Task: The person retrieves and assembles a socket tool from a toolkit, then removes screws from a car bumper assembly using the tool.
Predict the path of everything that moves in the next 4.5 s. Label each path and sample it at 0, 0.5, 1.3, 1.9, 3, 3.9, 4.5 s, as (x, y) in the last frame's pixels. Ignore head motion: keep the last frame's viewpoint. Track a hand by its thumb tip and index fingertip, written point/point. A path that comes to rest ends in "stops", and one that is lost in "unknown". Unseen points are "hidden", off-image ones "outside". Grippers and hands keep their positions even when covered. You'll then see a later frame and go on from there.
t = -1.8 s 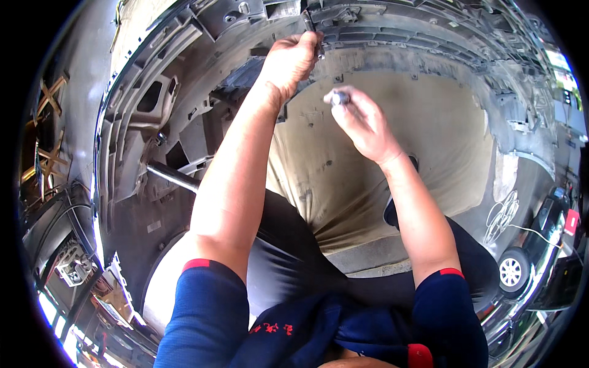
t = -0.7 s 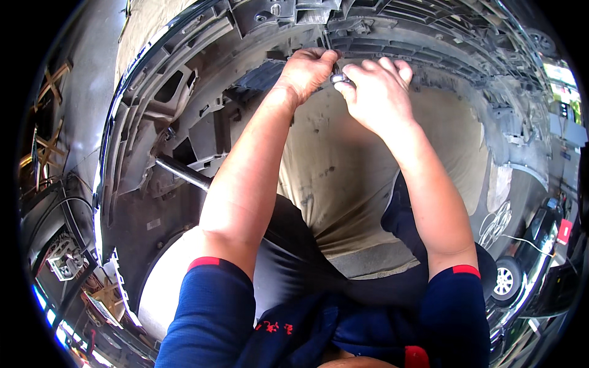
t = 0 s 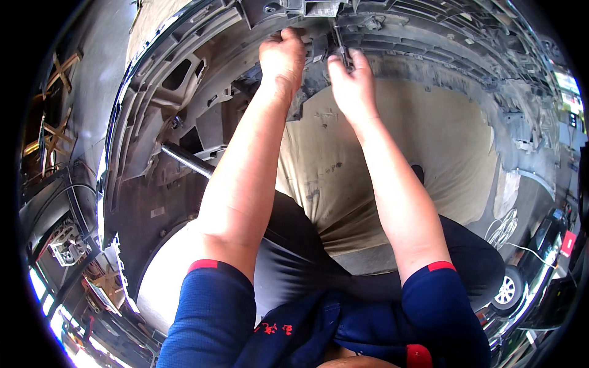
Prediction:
ratchet wrench with black and green grip: (350, 66) (328, 87) (328, 87) (323, 83) (374, 85) hidden hidden
left hand: (289, 30)/(298, 36) (267, 40)/(272, 48) (266, 43)/(270, 46) (269, 49)/(270, 46) (267, 46)/(269, 43) (269, 48)/(268, 45) (262, 43)/(269, 42)
right hand: (333, 58)/(335, 51) (338, 48)/(331, 44) (337, 45)/(330, 40) (343, 41)/(332, 35) (331, 46)/(338, 36) (333, 45)/(332, 41) (334, 44)/(329, 38)

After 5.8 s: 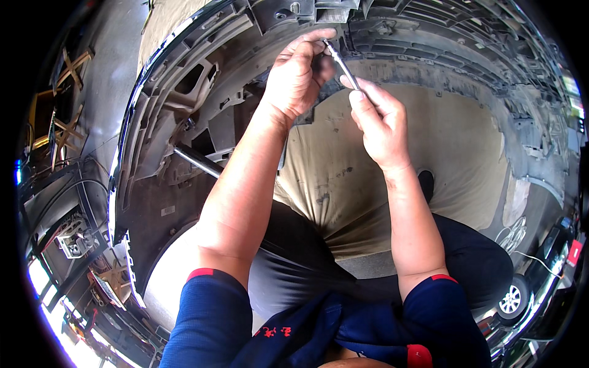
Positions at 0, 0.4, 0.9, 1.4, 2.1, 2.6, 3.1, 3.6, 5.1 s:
ratchet wrench with black and green grip: hidden hidden hidden (399, 102) hidden hidden (356, 117) hidden (287, 134)
chrome socket extension bar with bit: (343, 66) (340, 73) (338, 69) (341, 77) (312, 67) (298, 51) (299, 69) (299, 65) (298, 51)
small dark screw: hidden (320, 44) (314, 40) (309, 36) (289, 23) (287, 16) hidden hidden (279, 17)
left hand: (315, 44)/(331, 35) (311, 39)/(328, 31) (307, 39)/(311, 29) (303, 37)/(307, 28) (278, 25)/(294, 30) (273, 22)/(300, 28) (286, 32)/(308, 43) (284, 29)/(305, 36) (279, 28)/(284, 33)
right hand: (355, 93)/(345, 79) (348, 95)/(344, 84) (348, 94)/(348, 82) (348, 95)/(351, 79) (316, 86)/(317, 68) (297, 81)/(295, 76) (285, 84)/(310, 75) (285, 82)/(304, 72) (304, 68)/(294, 57)

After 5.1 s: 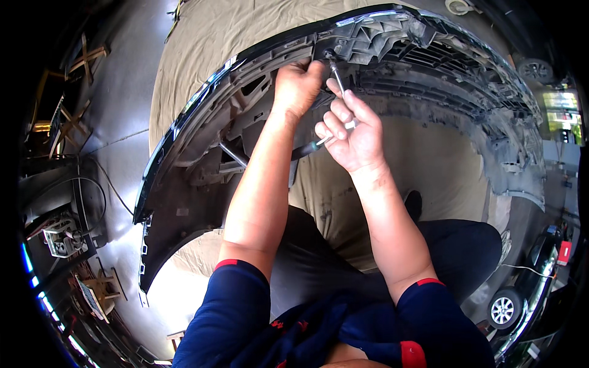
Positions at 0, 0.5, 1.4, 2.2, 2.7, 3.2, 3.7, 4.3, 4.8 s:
ratchet wrench with black and green grip: (324, 141) (343, 135) (374, 126) (321, 142) (336, 138) (330, 139) (323, 140) (323, 138) hidden
left hand: (320, 62)/(318, 66) (322, 61)/(311, 75) (324, 57)/(309, 73) (328, 55)/(315, 68) (325, 60)/(308, 73) (326, 58)/(310, 75) (326, 53)/(313, 72) stops
right hand: (343, 94)/(334, 85) (339, 96)/(334, 83) (332, 97)/(337, 81) (352, 92)/(328, 82) (348, 92)/(331, 83) (330, 98)/(325, 92) (352, 87)/(328, 82) (346, 92)/(327, 83) (329, 96)/(334, 81)

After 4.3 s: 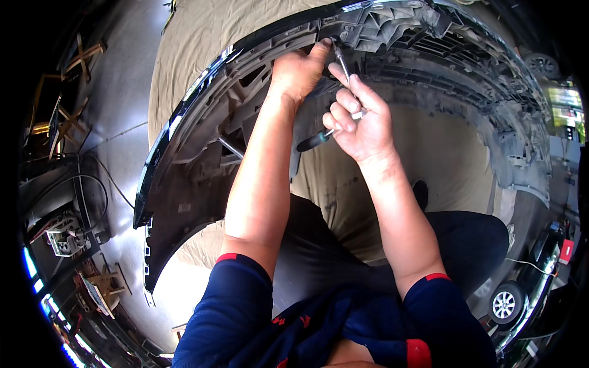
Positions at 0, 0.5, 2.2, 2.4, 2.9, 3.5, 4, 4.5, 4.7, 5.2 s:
ratchet wrench with black and green grip: (329, 132) hidden hidden hidden (477, 185) (476, 186) (468, 185) hidden hidden hidden
chrome socket extension bar with bit: (344, 68) (338, 73) (370, 95) (444, 114) (469, 137) (473, 142) (464, 141) (462, 137) (462, 136) (456, 139)
left hand: (332, 40)/(315, 59) (335, 39)/(318, 63) (304, 47)/(307, 55) (338, 91)/(342, 96) (426, 108)/(429, 109) (445, 99)/(450, 102) (439, 96)/(443, 101) (444, 102)/(447, 106) (444, 106)/(447, 104) (433, 99)/(443, 101)
right hand: (354, 82)/(334, 73) (335, 86)/(341, 70) (374, 110)/(362, 99) (446, 132)/(433, 116) (479, 155)/(461, 136) (478, 160)/(466, 140) (470, 159)/(457, 139) (468, 156)/(456, 135) (468, 155)/(456, 134) (463, 157)/(450, 138)

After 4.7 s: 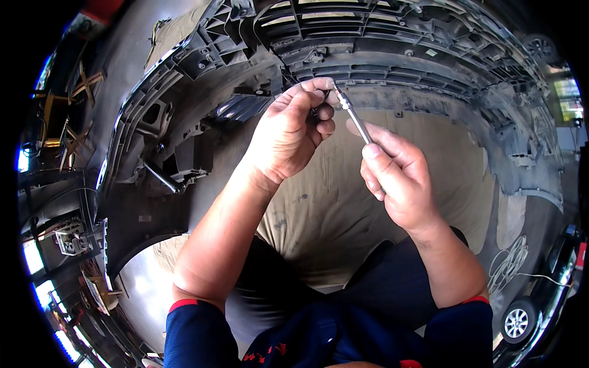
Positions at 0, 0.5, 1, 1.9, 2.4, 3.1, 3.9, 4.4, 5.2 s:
ratchet wrench with black and green grip: hidden hidden (420, 152) hidden hidden (435, 101) (416, 107) (388, 109) (372, 85)
chrome socket extension bar with bit: (357, 122) (347, 130) (352, 124) (400, 50) (396, 13) (404, 4) (389, 4) (375, 3) (369, 17)
small dark screw: (326, 93) (317, 93) (325, 89) (375, 8) outside outside outside outside outside
left hand: (319, 90)/(331, 86) (307, 86)/(323, 84) (314, 85)/(333, 85) (366, 10)/(388, 16) outside outside outside outside/(336, 6) (360, 75)/(351, 71)
right hand: (370, 149)/(351, 123) (362, 154)/(342, 130) (363, 151)/(360, 122) (406, 78)/(397, 54) (407, 33)/(390, 23) (417, 17)/(393, 18) (391, 17)/(379, 26) (375, 20)/(367, 28) (373, 21)/(353, 23)

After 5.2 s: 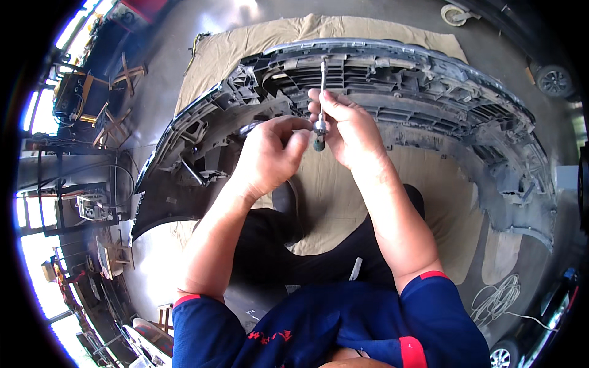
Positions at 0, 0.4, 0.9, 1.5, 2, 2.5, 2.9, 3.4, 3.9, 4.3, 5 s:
ratchet wrench with black and green grip: (319, 136) (322, 125) (320, 126) (329, 129) (331, 135) (320, 138) (322, 117) (329, 110) (348, 135) (358, 131) (322, 124)
chrome socket extension bar with bit: (323, 89) (325, 88) (321, 96) (326, 91) (322, 88) (314, 90) (325, 83) (332, 79) (321, 87) (322, 81) (321, 82)
left hand: (304, 134)/(306, 128) (324, 137)/(308, 122) (328, 132)/(309, 128) (337, 128)/(317, 123) (335, 124)/(317, 121) (329, 123)/(310, 121) (334, 121)/(315, 120) (332, 121)/(316, 118) (323, 107)/(322, 122) (317, 97)/(319, 109) (321, 95)/(320, 108)
right hand: (324, 93)/(313, 95) (329, 91)/(315, 86) (321, 67)/(320, 85) (333, 68)/(314, 73) (328, 63)/(309, 74) (325, 59)/(308, 71) (331, 55)/(317, 66) (333, 54)/(318, 64) (350, 148)/(346, 135) (386, 132)/(382, 126) (315, 134)/(328, 95)

